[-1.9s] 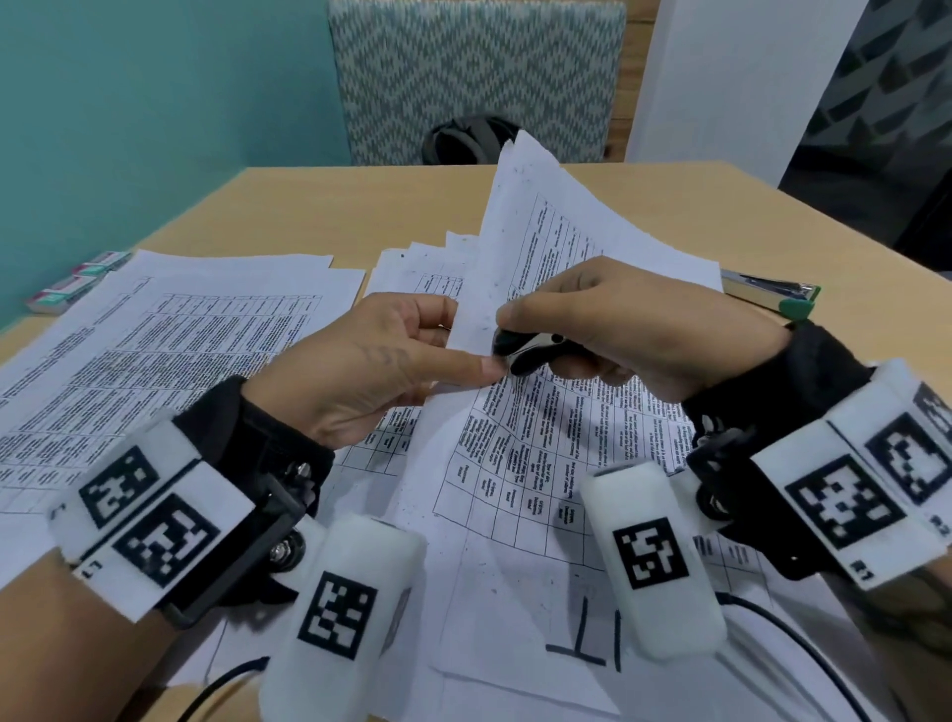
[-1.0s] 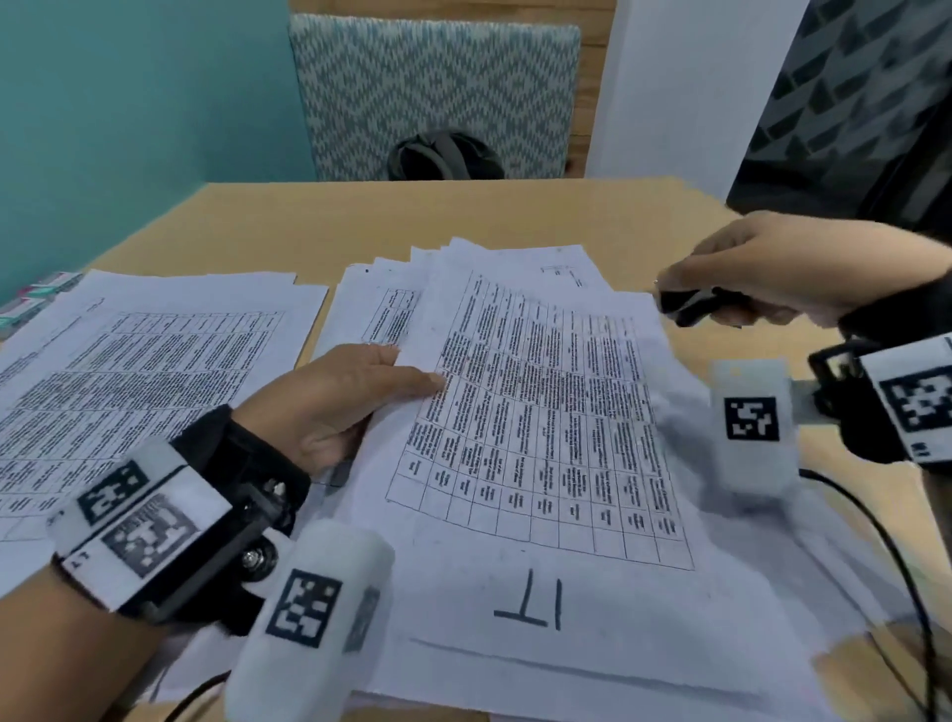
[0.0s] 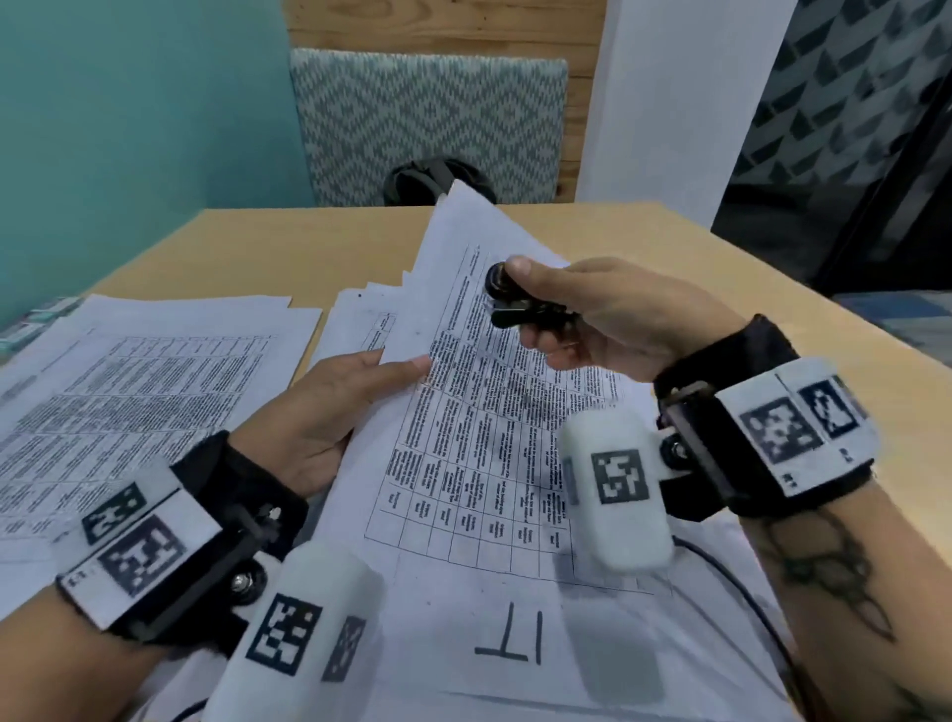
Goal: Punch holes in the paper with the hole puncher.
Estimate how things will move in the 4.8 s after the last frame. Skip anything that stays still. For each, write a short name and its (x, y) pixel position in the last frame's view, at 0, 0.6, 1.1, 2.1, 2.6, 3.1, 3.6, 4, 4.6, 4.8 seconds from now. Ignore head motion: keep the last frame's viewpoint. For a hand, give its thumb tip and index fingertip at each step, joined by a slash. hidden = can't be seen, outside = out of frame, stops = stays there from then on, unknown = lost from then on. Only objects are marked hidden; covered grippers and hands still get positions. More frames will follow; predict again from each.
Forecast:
black staple remover: (521, 301) (470, 352) (464, 356) (458, 361) (461, 366) (466, 373) (474, 376) (518, 347) (814, 360) (811, 361)
printed paper set marked IT: (498, 447) (467, 451) (455, 458) (448, 462) (433, 470) (457, 487) (451, 528) (495, 527) (545, 513) (475, 571)
left hand: (435, 365)/(444, 371) (430, 341)/(454, 364) (429, 342)/(452, 366) (442, 375)/(453, 378) (441, 376)/(468, 377) (451, 364)/(456, 381) (479, 366)/(446, 393) (475, 401)/(467, 395) (423, 382)/(433, 381) (293, 388)/(357, 358)
right hand: (502, 266)/(497, 312) (437, 314)/(457, 373) (434, 320)/(455, 368) (428, 343)/(456, 361) (434, 334)/(479, 378) (444, 336)/(498, 365) (452, 342)/(509, 368) (484, 318)/(500, 357) (772, 328)/(787, 384) (777, 316)/(780, 369)

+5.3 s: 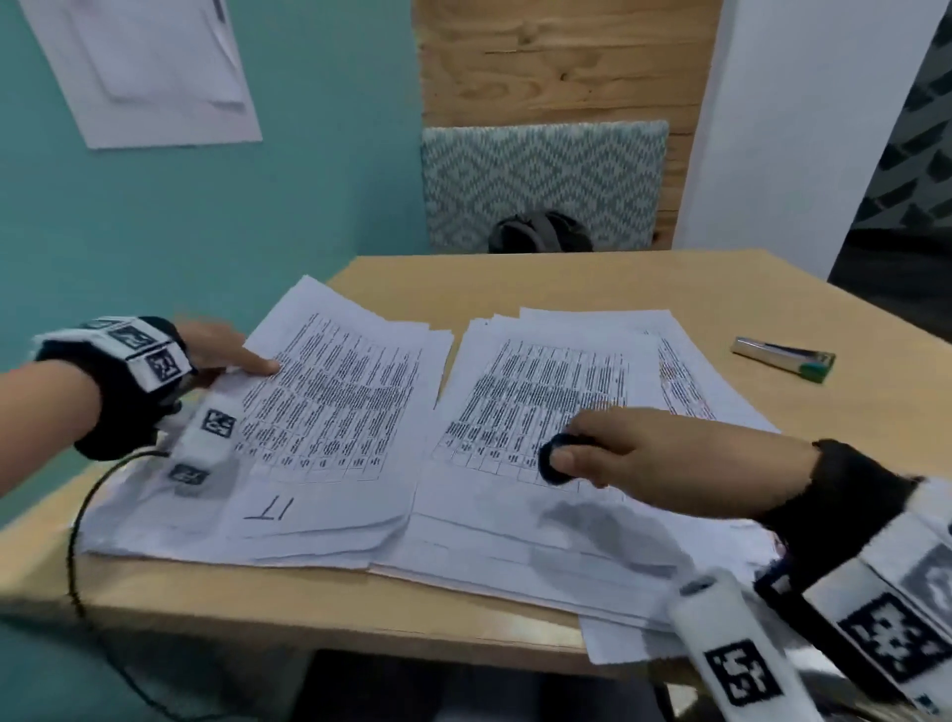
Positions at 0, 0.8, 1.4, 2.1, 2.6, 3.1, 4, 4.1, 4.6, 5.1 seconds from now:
black staple remover: (562, 457) (652, 449) (647, 305) (579, 327) (587, 333) (578, 342) (566, 351) (566, 352) (564, 357) (557, 351)
unlabelled printed paper set: (528, 424) (528, 424) (608, 427) (596, 383) (594, 387) (582, 394) stops
left hand: (279, 375)/(243, 387) (482, 419)/(459, 423) (516, 402)/(486, 382) (552, 352)/(523, 324) (543, 338)/(539, 335) (547, 332)/(547, 338) (544, 336)/(549, 344) stops
right hand: (540, 450)/(573, 468) (630, 447)/(661, 458) (624, 288)/(638, 329) (566, 299)/(557, 327) (566, 312)/(572, 338) (555, 325)/(575, 349) (545, 332)/(558, 349) (547, 335)/(562, 349) (547, 337)/(565, 347) (538, 334)/(571, 358)

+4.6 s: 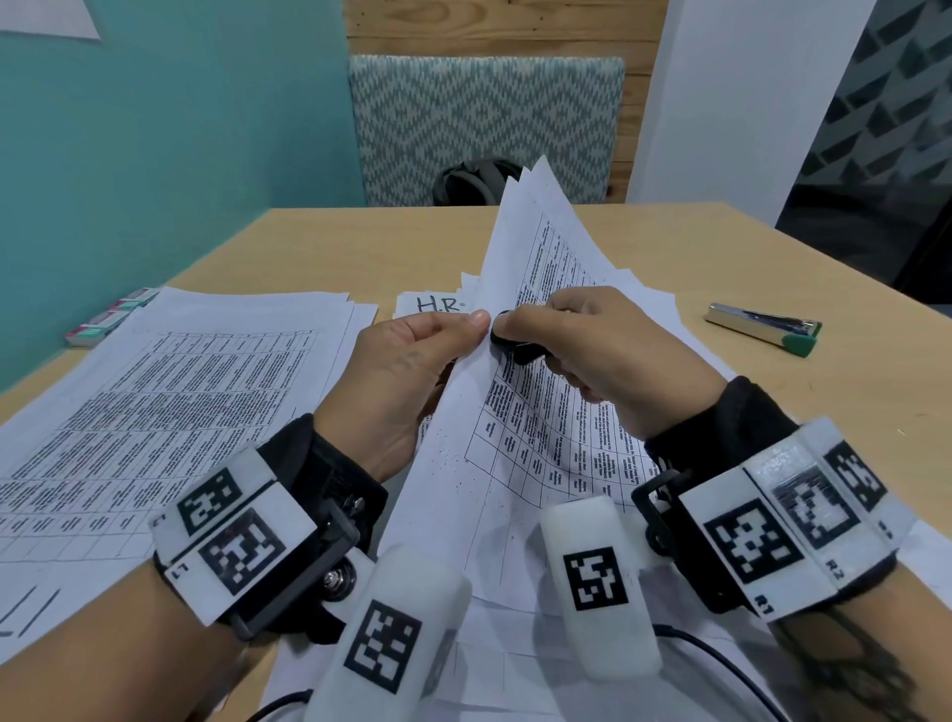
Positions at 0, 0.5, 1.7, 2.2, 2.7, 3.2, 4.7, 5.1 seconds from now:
black staple remover: (516, 342) (506, 336) (513, 340) (538, 328) (637, 310) (890, 368) (593, 276) (538, 317)
unlabelled printed paper set: (550, 417) (547, 414) (562, 430) (569, 422) (583, 426) (587, 450) (539, 408) (535, 423)
left hand: (492, 318)/(498, 331) (497, 317)/(501, 324) (526, 371)/(516, 361) (514, 346)/(518, 340) (533, 338)/(497, 349) (489, 364)/(488, 372) (486, 374)/(522, 322) (490, 343)/(509, 323)
right hand: (492, 317)/(517, 329) (479, 314)/(525, 342) (486, 324)/(528, 338) (505, 304)/(515, 324) (597, 289)/(603, 324) (855, 365)/(927, 399) (574, 223)/(564, 287) (518, 258)/(502, 317)

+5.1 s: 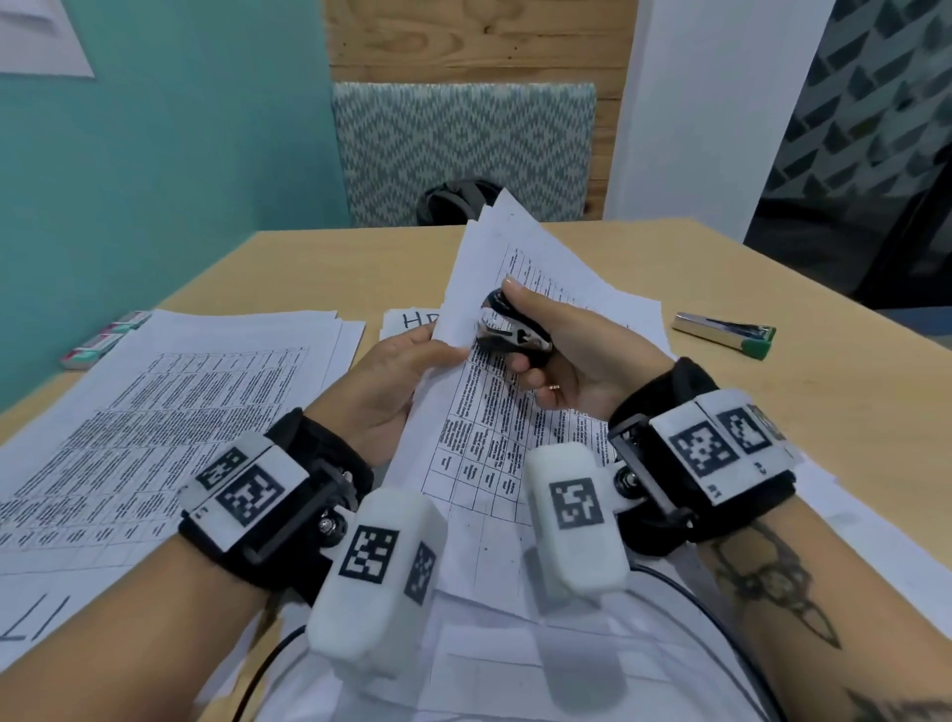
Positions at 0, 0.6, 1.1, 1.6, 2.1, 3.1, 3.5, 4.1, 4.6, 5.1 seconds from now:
black staple remover: (513, 329) (509, 332) (503, 314) (496, 322) (500, 319) (501, 326) (493, 326) (510, 311) (525, 322) (852, 363)
unlabelled printed paper set: (513, 424) (519, 410) (503, 408) (513, 403) (514, 406) (520, 411) (514, 412) (518, 412) (517, 435) (577, 470)
left hand: (471, 354)/(488, 335) (472, 353)/(488, 328) (471, 331)/(484, 327) (471, 325)/(486, 335) (469, 321)/(489, 328) (471, 320)/(496, 336) (489, 309)/(486, 331) (475, 331)/(491, 332) (479, 353)/(486, 353) (462, 352)/(467, 352)
right hand: (494, 276)/(481, 330) (489, 286)/(496, 344) (472, 271)/(474, 317) (467, 283)/(499, 328) (473, 278)/(478, 328) (460, 291)/(503, 323) (456, 289)/(495, 323) (482, 278)/(489, 320) (493, 293)/(499, 330) (801, 351)/(878, 381)

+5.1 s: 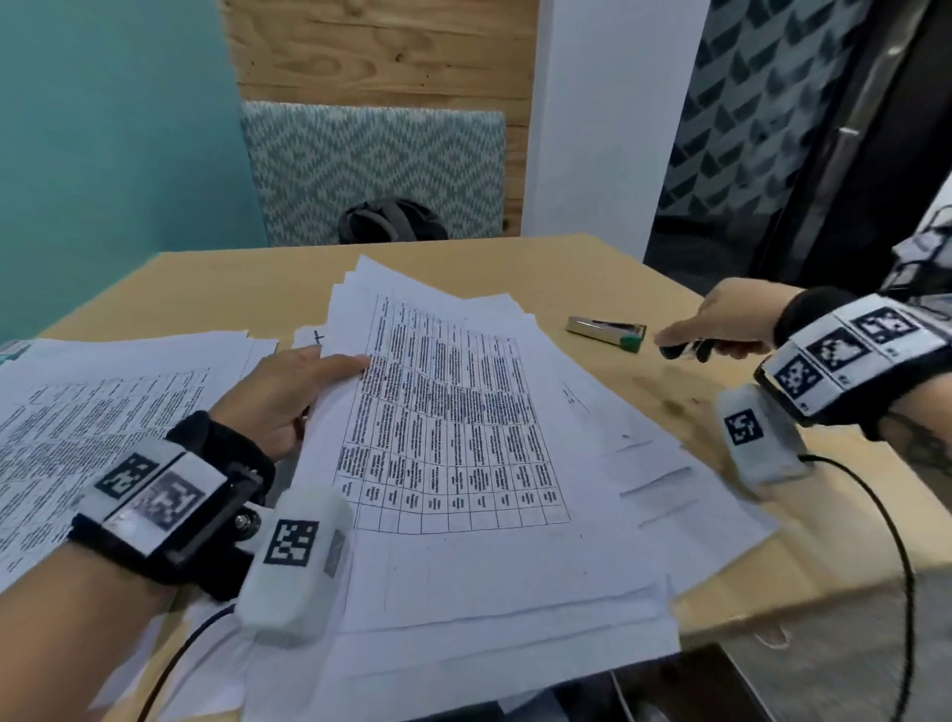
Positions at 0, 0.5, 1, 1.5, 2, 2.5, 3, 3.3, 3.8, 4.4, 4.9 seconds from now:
black staple remover: (689, 348) (671, 322) (380, 459) (438, 463) (460, 469) (479, 283) (425, 317) (427, 343) (424, 348) (423, 359) (413, 356)
unlabelled printed paper set: (454, 447) (306, 417) (100, 474) (50, 502) (51, 448) stops
printed paper set marked H.R.: (311, 336) (311, 336) (311, 336) (311, 336) (311, 336) (464, 374) (472, 376) (453, 402) stops
left hand: (368, 359)/(373, 359) (219, 282)/(241, 303) outside (28, 405)/outside (394, 441)/(359, 435) (394, 350)/(384, 353) (407, 341)/(405, 354) (396, 348)/(413, 360) (391, 340)/(408, 350) (395, 338)/(411, 352) (398, 349)/(413, 360)
right hand: (654, 341)/(707, 361) (631, 293)/(658, 334) (352, 460)/(415, 455) (411, 474)/(466, 461) (431, 474)/(480, 465) (464, 260)/(478, 303) (395, 284)/(427, 331) (394, 311)/(418, 342) (391, 317)/(427, 342) (390, 331)/(415, 350) (386, 337)/(430, 357)

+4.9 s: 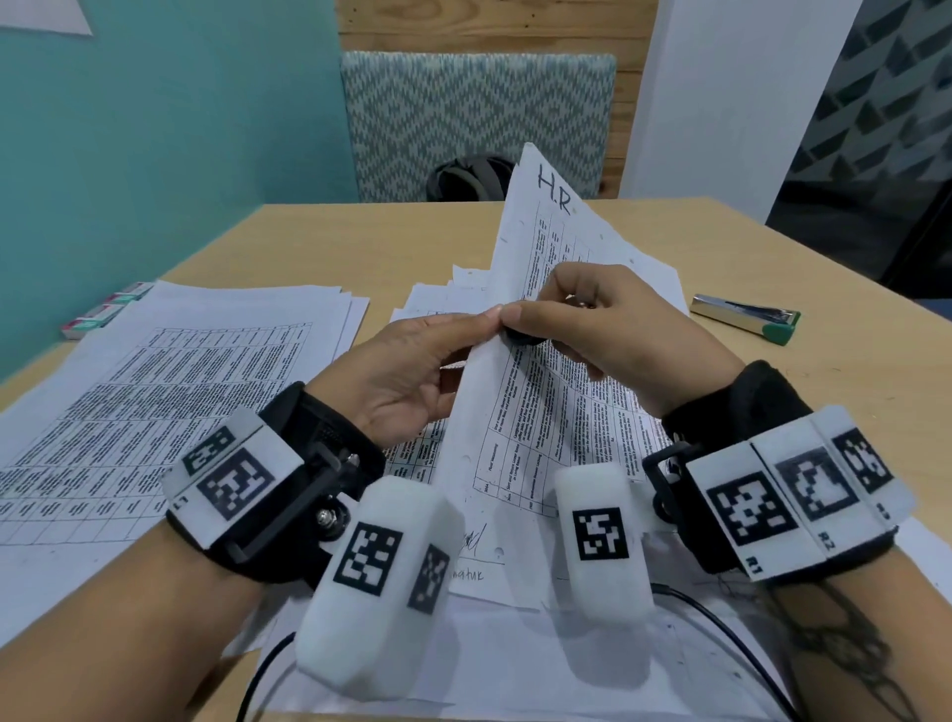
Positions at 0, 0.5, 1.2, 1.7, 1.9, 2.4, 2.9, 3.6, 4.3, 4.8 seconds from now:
black staple remover: (524, 330) (544, 331) (531, 339) (535, 337) (526, 341) (538, 337) (639, 298) (895, 302) (509, 310) (507, 316)
printed paper set marked H.R.: (565, 395) (564, 394) (557, 394) (563, 391) (560, 391) (567, 391) (572, 391) (586, 416) (541, 393) (536, 394)
left hand: (510, 321)/(521, 334) (521, 334)/(518, 349) (502, 333)/(477, 350) (531, 357)/(507, 353) (522, 347)/(489, 350) (524, 342)/(510, 351) (494, 343)/(497, 349) (485, 351)/(489, 359) (477, 309)/(495, 322) (479, 306)/(494, 323)
right hand: (496, 306)/(542, 333) (513, 295)/(519, 339) (502, 302)/(528, 340) (504, 304)/(523, 342) (499, 307)/(522, 339) (510, 304)/(523, 345) (598, 266)/(607, 312) (834, 271)/(886, 326) (481, 276)/(533, 321) (474, 282)/(511, 315)

